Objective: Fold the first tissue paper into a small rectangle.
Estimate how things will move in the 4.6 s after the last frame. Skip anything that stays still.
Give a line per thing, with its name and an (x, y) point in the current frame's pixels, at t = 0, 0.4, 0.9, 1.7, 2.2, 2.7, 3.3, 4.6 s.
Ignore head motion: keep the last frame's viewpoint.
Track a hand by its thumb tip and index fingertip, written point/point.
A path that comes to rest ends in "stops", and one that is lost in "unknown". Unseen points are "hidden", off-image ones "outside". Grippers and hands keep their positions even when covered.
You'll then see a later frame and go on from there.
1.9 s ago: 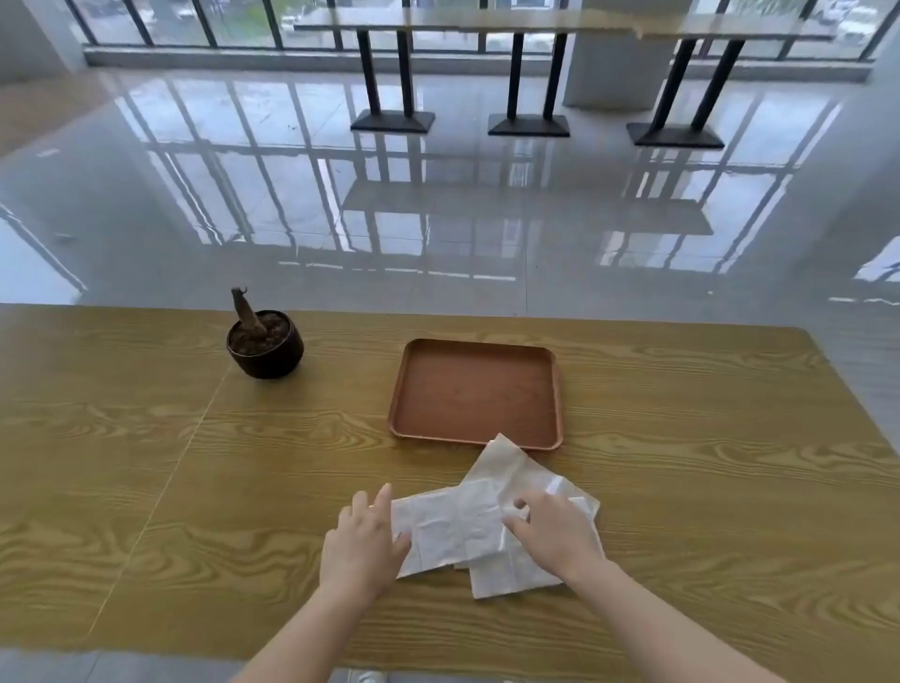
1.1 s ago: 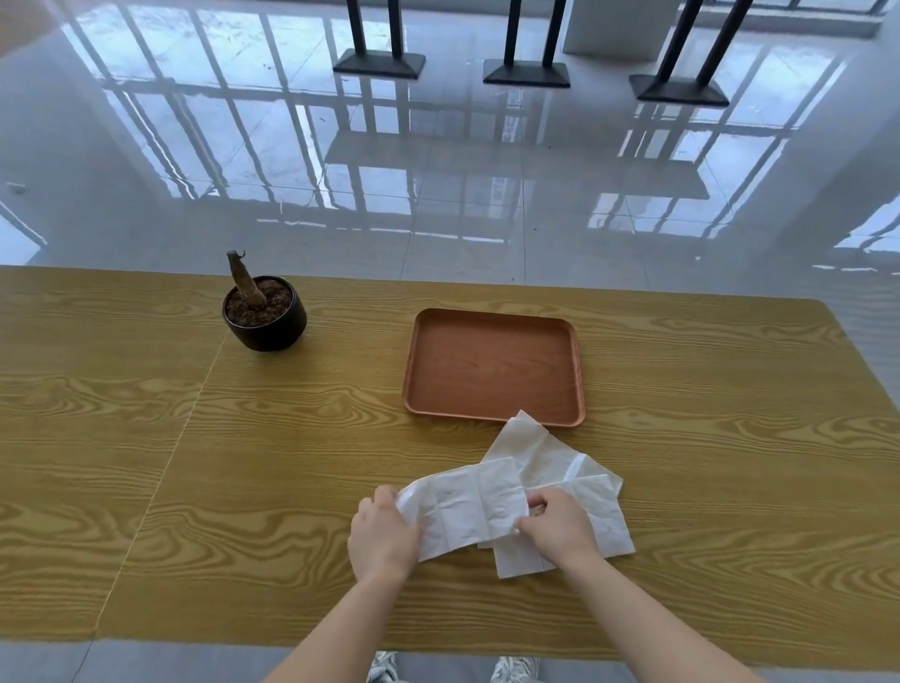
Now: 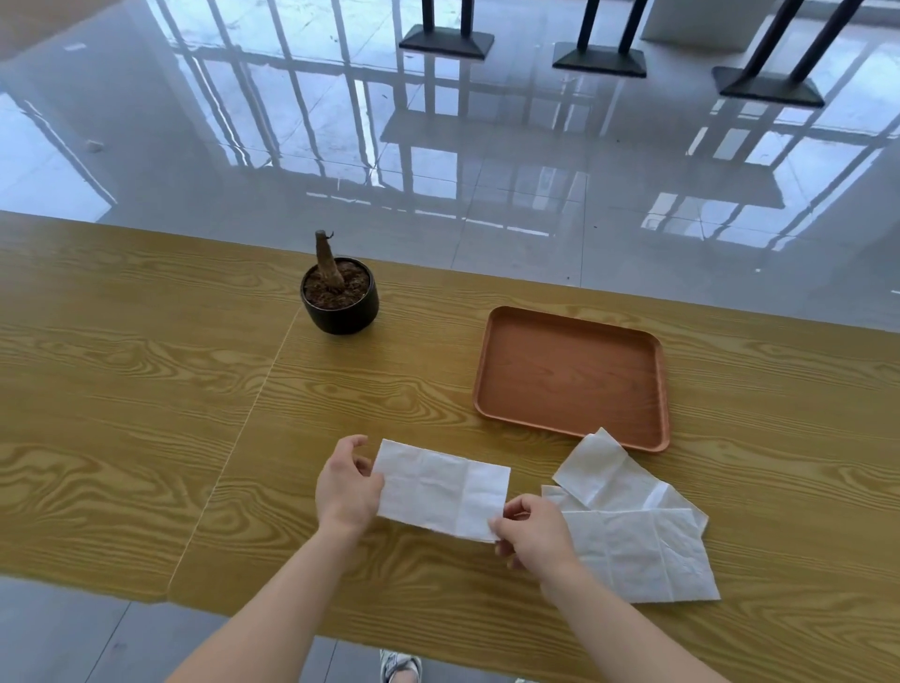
white tissue paper: (440, 490) (436, 489) (415, 485) (427, 488) (439, 489) (447, 493) (447, 494) (445, 503)
left hand: (377, 474)/(362, 441) (415, 553)/(430, 518) (411, 562)/(406, 508) (425, 572)/(423, 525) (430, 558)/(426, 523) (425, 541)/(426, 518) (432, 477)/(413, 441) (426, 481)/(422, 479)
right hand: (496, 524)/(502, 526) (491, 516)/(497, 527) (432, 497)/(434, 507) (469, 532)/(459, 503) (493, 559)/(476, 526) (483, 489)/(479, 477) (468, 453)/(466, 438) (470, 464)/(468, 463)

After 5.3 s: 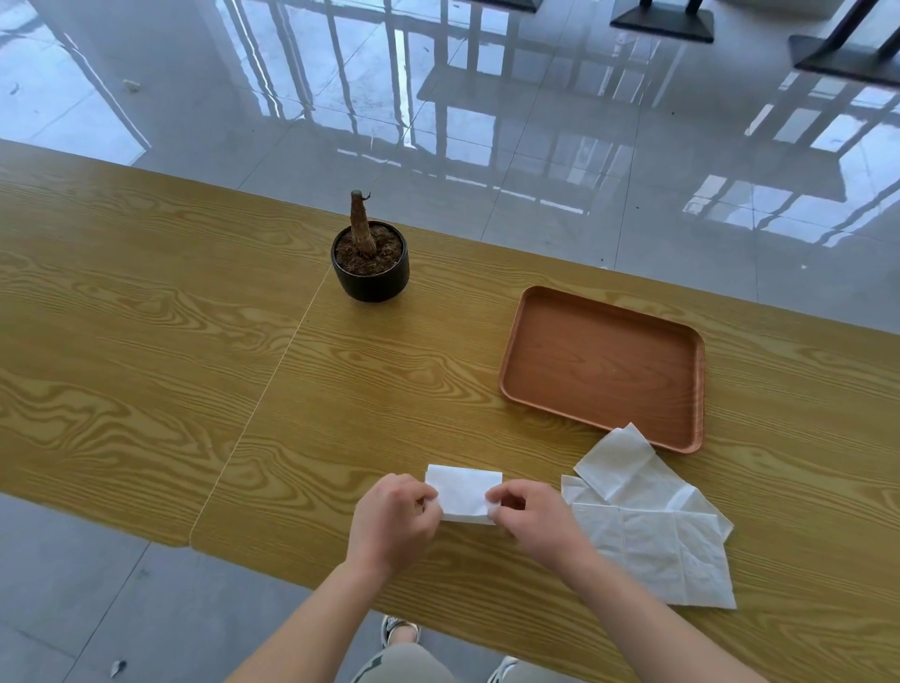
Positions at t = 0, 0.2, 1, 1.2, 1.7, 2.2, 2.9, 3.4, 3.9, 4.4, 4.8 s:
white tissue paper: (463, 494) (463, 494) (464, 495) (462, 496) (471, 500) (462, 508) (450, 445) (450, 411) stops
left hand: (430, 500)/(435, 501) (430, 505)/(422, 513) (433, 548)/(439, 516) (423, 545)/(430, 515) (450, 517)/(438, 519) (450, 586)/(448, 548) (403, 504)/(414, 504) (398, 464)/(411, 463) (431, 432)/(426, 430) (441, 435)/(438, 407) (455, 453)/(452, 428)
right hand: (491, 509)/(485, 501) (498, 506)/(491, 506) (487, 473)/(485, 462) (484, 473)/(488, 473) (505, 501)/(507, 502) (486, 524)/(485, 531) (471, 463)/(467, 472) (471, 431)/(465, 437) (460, 426)/(475, 409) (456, 436)/(465, 406) (496, 450)/(503, 428)

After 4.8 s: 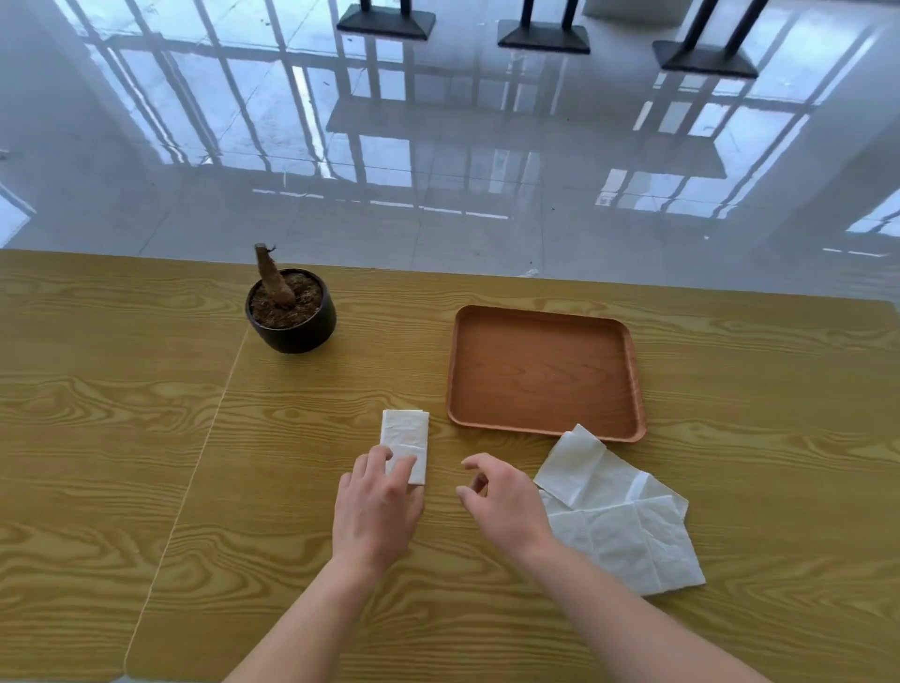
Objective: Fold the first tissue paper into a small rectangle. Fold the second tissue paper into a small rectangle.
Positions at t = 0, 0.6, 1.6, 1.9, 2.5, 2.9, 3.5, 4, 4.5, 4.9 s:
white tissue paper: (623, 546) (604, 552) (600, 560) (587, 549) (453, 544) (456, 551) (464, 547) (459, 555) stops
left hand: (415, 496)/(408, 470) (554, 531)/(542, 515) (575, 528)/(569, 525) (559, 523)/(558, 529) (400, 498)/(395, 478) (461, 594)/(464, 571) (515, 633)/(501, 578) (455, 601)/(458, 622) (488, 659)/(474, 614) (445, 643)/(453, 627)
right hand: (456, 484)/(459, 458) (635, 528)/(630, 508) (643, 525)/(642, 534) (631, 525)/(634, 525) (501, 518)/(504, 512) (520, 535)/(509, 517) (551, 568)/(522, 545) (508, 557)/(520, 575) (502, 551)/(506, 532) (502, 577)/(512, 575)

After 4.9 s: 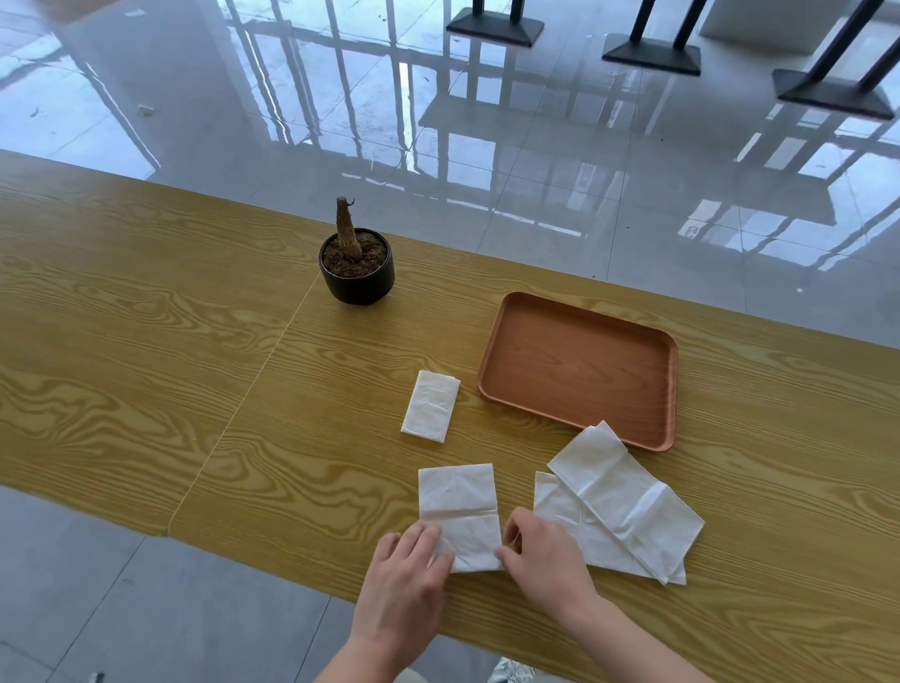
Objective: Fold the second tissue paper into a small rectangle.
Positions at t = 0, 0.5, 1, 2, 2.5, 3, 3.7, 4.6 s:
white tissue paper: (460, 518) (462, 519) (463, 519) (466, 539) (467, 543) (466, 547) (471, 441) (432, 397)
left hand: (431, 581)/(441, 571) (442, 485)/(427, 453) (438, 482)/(434, 469) (432, 563)/(438, 562) (451, 545)/(431, 516) (453, 546)/(437, 515) (478, 469)/(475, 481) (414, 403)/(414, 405)
right hand: (496, 540)/(506, 540) (490, 475)/(492, 466) (495, 483)/(492, 476) (516, 533)/(492, 535) (491, 514)/(485, 493) (495, 519)/(489, 522) (486, 476)/(490, 472) (444, 415)/(445, 428)

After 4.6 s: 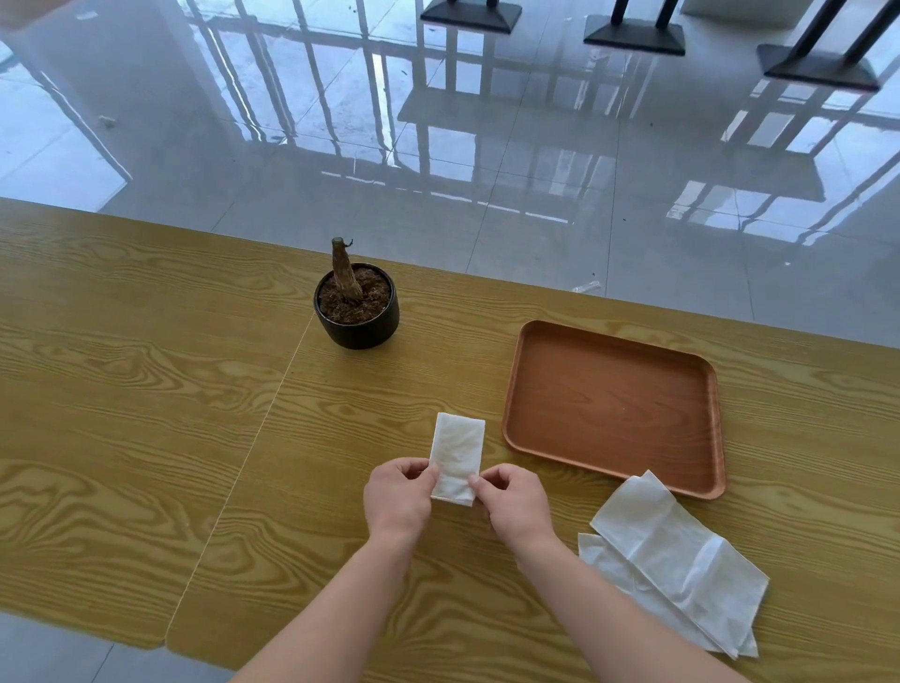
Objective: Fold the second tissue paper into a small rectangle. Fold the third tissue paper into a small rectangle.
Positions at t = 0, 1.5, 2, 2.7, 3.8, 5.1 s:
white tissue paper: (651, 597) (651, 597) (651, 597) (651, 597) (655, 606) (586, 592)
white tissue paper: (679, 562) (679, 562) (679, 562) (679, 562) (683, 549) (801, 615)
left hand: (436, 466)/(436, 469) (432, 464)/(429, 468) (438, 468)/(431, 453) (493, 522)/(492, 500) (591, 637)/(603, 642) (521, 651)/(536, 620)
right hand: (471, 477)/(473, 492) (471, 478)/(475, 486) (470, 480)/(476, 488) (577, 528)/(581, 538) (709, 624)/(712, 632) (637, 609)/(638, 567)

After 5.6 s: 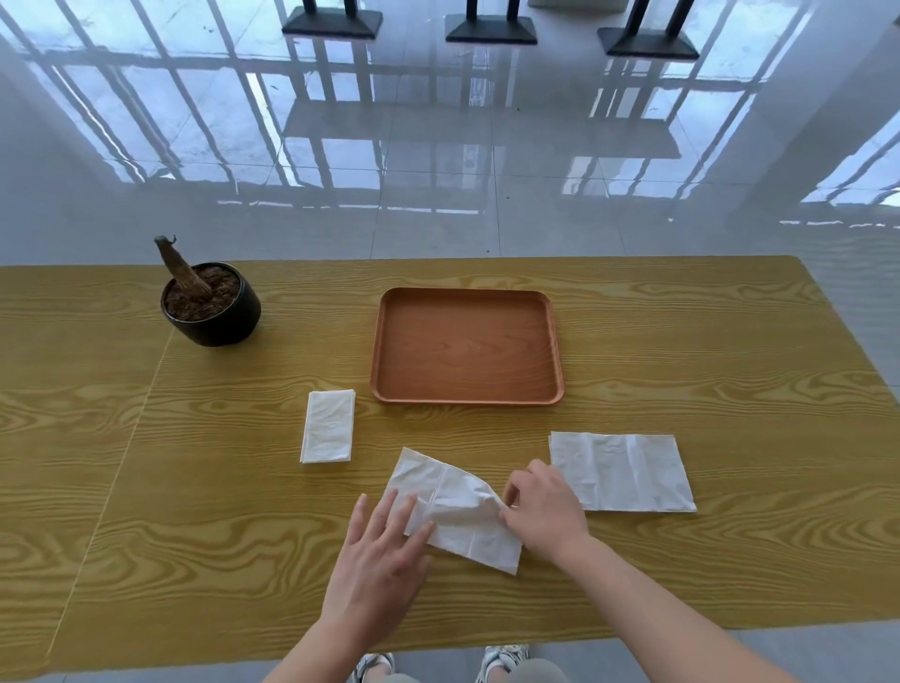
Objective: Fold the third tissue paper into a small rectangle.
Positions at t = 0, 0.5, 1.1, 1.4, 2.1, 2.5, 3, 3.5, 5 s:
white tissue paper: (453, 510) (457, 505) (456, 499) (454, 496) stops
left hand: (423, 562)/(423, 531) (428, 539)/(431, 499) (449, 582)/(449, 580) (438, 567)/(444, 556) (428, 519)/(426, 549) (423, 502)/(420, 506) (432, 562)/(432, 530) (419, 527)/(418, 514) (417, 468)/(422, 468)
right hand: (503, 505)/(507, 501) (508, 552)/(514, 528) (514, 576)/(500, 525) (510, 539)/(496, 529) (483, 507)/(486, 509) (481, 497)/(483, 479) (487, 523)/(483, 510) (477, 493)/(476, 481) (483, 462)/(477, 464)

